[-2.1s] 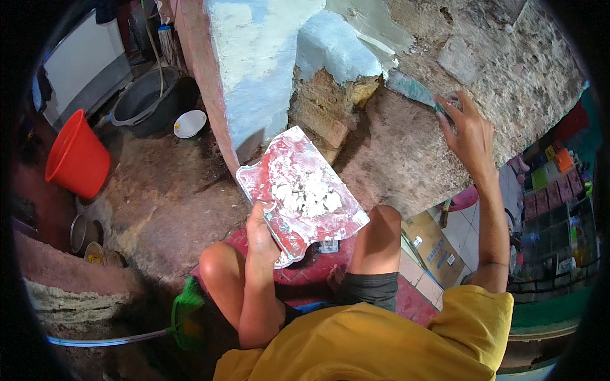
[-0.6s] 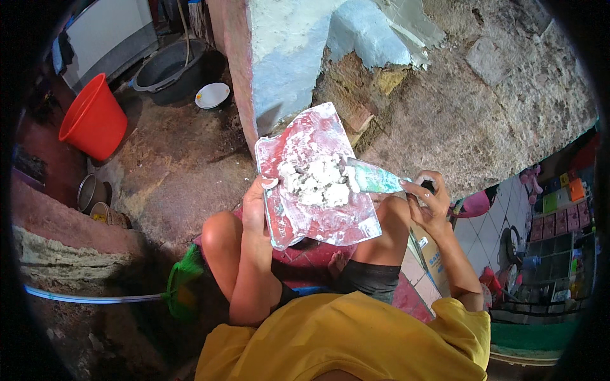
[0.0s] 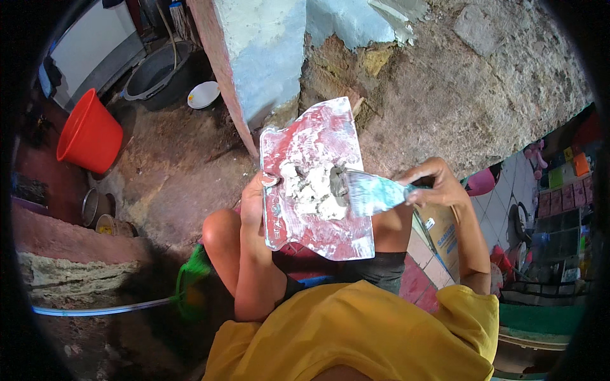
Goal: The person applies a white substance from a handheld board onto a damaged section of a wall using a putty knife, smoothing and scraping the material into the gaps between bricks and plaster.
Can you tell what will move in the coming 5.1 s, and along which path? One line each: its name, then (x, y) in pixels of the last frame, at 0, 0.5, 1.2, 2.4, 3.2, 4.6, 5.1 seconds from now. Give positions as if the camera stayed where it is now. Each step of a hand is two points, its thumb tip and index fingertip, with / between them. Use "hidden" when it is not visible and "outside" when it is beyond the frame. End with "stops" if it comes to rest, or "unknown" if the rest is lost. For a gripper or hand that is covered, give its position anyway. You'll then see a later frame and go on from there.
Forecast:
red board with white putty: (316, 183) (314, 182) (287, 160) (323, 181) stops
putty knife with teal handle: (393, 194) (420, 187) (401, 188) (423, 123) (443, 68) (440, 26) (446, 59)
left hand: (269, 171)/(291, 159) (270, 173)/(290, 160) (259, 177)/(272, 156) (295, 177)/(311, 168) (300, 178)/(315, 174) stops
right hand: (411, 199)/(403, 184) (427, 196)/(423, 183) (420, 204)/(413, 184) (447, 148)/(439, 129) (460, 73)/(456, 72) (456, 19)/(452, 16) (473, 60)/(466, 53)

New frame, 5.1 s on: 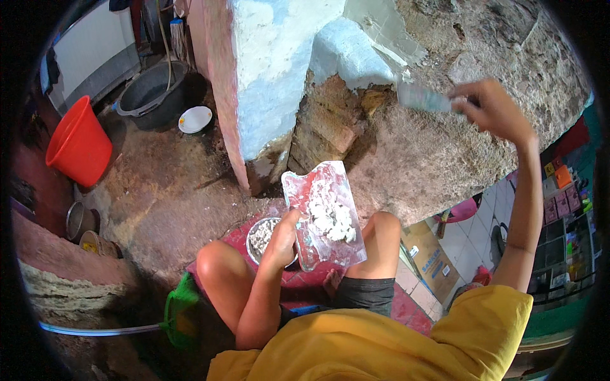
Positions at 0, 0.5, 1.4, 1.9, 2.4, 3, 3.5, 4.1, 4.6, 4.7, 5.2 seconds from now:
red board with white putty: (324, 214) (326, 214) (326, 214) (326, 215) (324, 215) (324, 215) (323, 214) (325, 214) (323, 216) (324, 215) (314, 207)
putty knife with teal handle: (438, 101) (431, 112) (436, 94) (428, 86) (420, 68) (420, 54) (435, 42) (426, 59) (424, 56) (425, 57) (404, 84)
left hand: (298, 209)/(316, 208) (299, 207)/(316, 205) (301, 209)/(317, 210) (306, 210)/(320, 209) (306, 212)/(316, 209) (306, 210)/(317, 210) (299, 210)/(312, 209) (302, 210)/(315, 209) (301, 213)/(312, 211) (303, 212)/(313, 211) (279, 202)/(297, 195)
right hand: (463, 102)/(457, 95) (450, 113)/(446, 109) (444, 86)/(457, 95) (446, 90)/(451, 91) (435, 61)/(428, 59) (432, 44)/(427, 45) (450, 39)/(443, 40) (439, 49)/(435, 50) (436, 45)/(434, 50) (433, 46)/(432, 51) (435, 114)/(423, 86)

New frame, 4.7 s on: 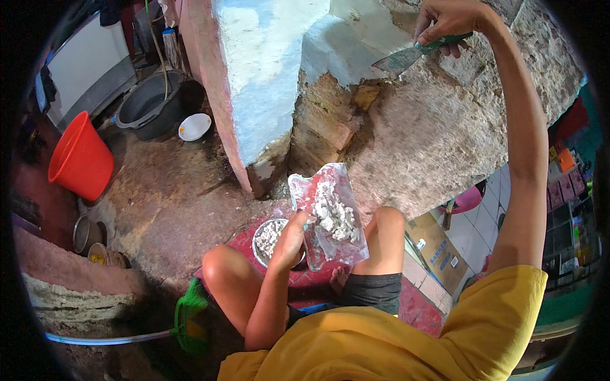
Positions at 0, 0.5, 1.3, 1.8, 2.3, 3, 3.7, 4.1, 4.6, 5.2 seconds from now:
red board with white putty: (328, 214) (317, 207) (287, 207) (282, 204) (302, 216) (290, 202) (305, 200) (318, 209) (296, 202) (300, 199)
putty knife with teal handle: (416, 52) (397, 81) (380, 207) (366, 218) (361, 221) (375, 169) (379, 211) (387, 176) (416, 135) (433, 121)
left hand: (307, 213)/(317, 211) (282, 204)/(300, 196) (246, 211)/(258, 195) (244, 214)/(255, 194) (257, 217)/(271, 202) (255, 214)/(263, 200) (282, 221)/(285, 205) (290, 216)/(301, 203) (272, 212)/(279, 194) (276, 211)/(291, 196)
right hand: (423, 41)/(422, 46) (429, 109)/(415, 82) (396, 214)/(393, 203) (380, 226)/(376, 215) (380, 222)/(367, 230) (388, 193)/(386, 177) (397, 226)/(391, 208) (402, 204)/(398, 187) (427, 165)/(429, 141) (458, 132)/(450, 124)

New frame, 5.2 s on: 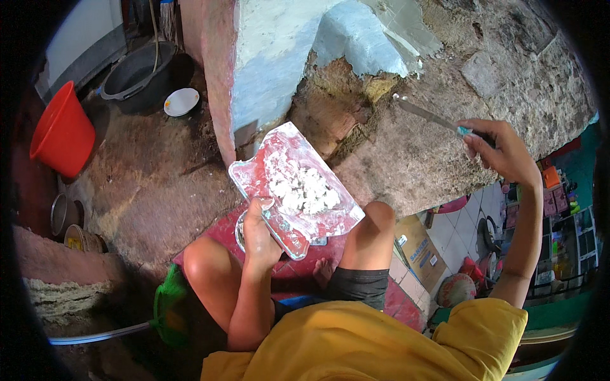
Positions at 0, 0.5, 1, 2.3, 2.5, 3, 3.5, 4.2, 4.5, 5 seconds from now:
putty knife with teal handle: (445, 122) (449, 86) (445, 72) (444, 89) (445, 83) (447, 66) (451, 58) (445, 55) (451, 51) (441, 50)
right hand: (471, 137)/(462, 127) (467, 85)/(471, 90) (461, 63)/(469, 72) (458, 80)/(465, 86) (459, 71)/(467, 79) (457, 47)/(468, 53) (462, 39)/(476, 46) (456, 37)/(466, 40) (463, 29)/(474, 34) (452, 30)/(463, 34)

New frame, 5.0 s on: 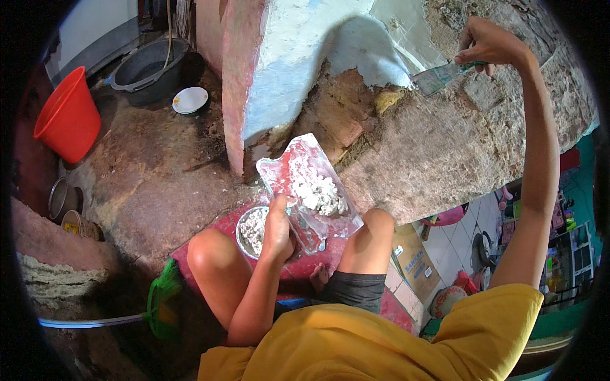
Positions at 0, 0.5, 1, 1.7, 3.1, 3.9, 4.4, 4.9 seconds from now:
red board with white putty: (309, 192) (308, 193) (307, 192) (308, 190) (308, 190) (300, 205) (265, 181) hidden
putty knife with teal handle: (450, 72) (454, 67) (459, 66) (451, 70) (468, 75) (368, 202) (368, 171) (388, 121)
left hand: (289, 196)/(301, 191) (285, 196)/(299, 191) (284, 197)/(297, 192) (286, 195)/(299, 188) (281, 195)/(298, 187) (254, 204)/(269, 187) (228, 188)/(241, 173) unknown
right hand: (461, 54)/(471, 59) (464, 47)/(477, 55) (471, 45)/(487, 56) (464, 54)/(475, 60) (488, 65)/(491, 62) (385, 197)/(377, 198) (373, 195)/(383, 182) (379, 145)/(393, 139)

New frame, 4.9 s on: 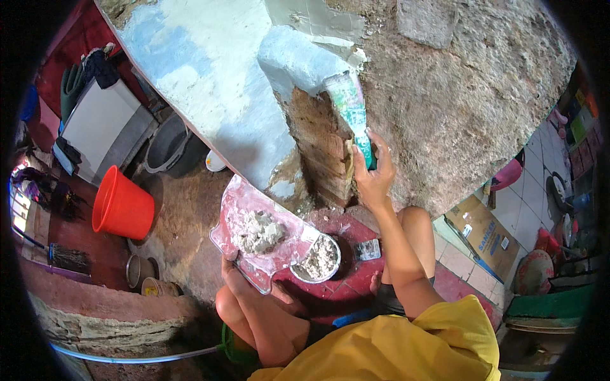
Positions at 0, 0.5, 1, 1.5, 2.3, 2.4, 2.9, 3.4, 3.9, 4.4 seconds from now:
putty knife with teal handle: (355, 116) (361, 104) (356, 100) (352, 101) (349, 107) (350, 108) (360, 127) (319, 224) (375, 138) (371, 95)
right hand: (358, 148)/(370, 133) (357, 133)/(373, 119) (353, 128)/(368, 113) (351, 129)/(363, 114) (350, 133)/(359, 119) (350, 135)/(359, 120) (361, 157)/(372, 145) (346, 237)/(333, 224) (381, 170)/(382, 149) (374, 126)/(377, 105)

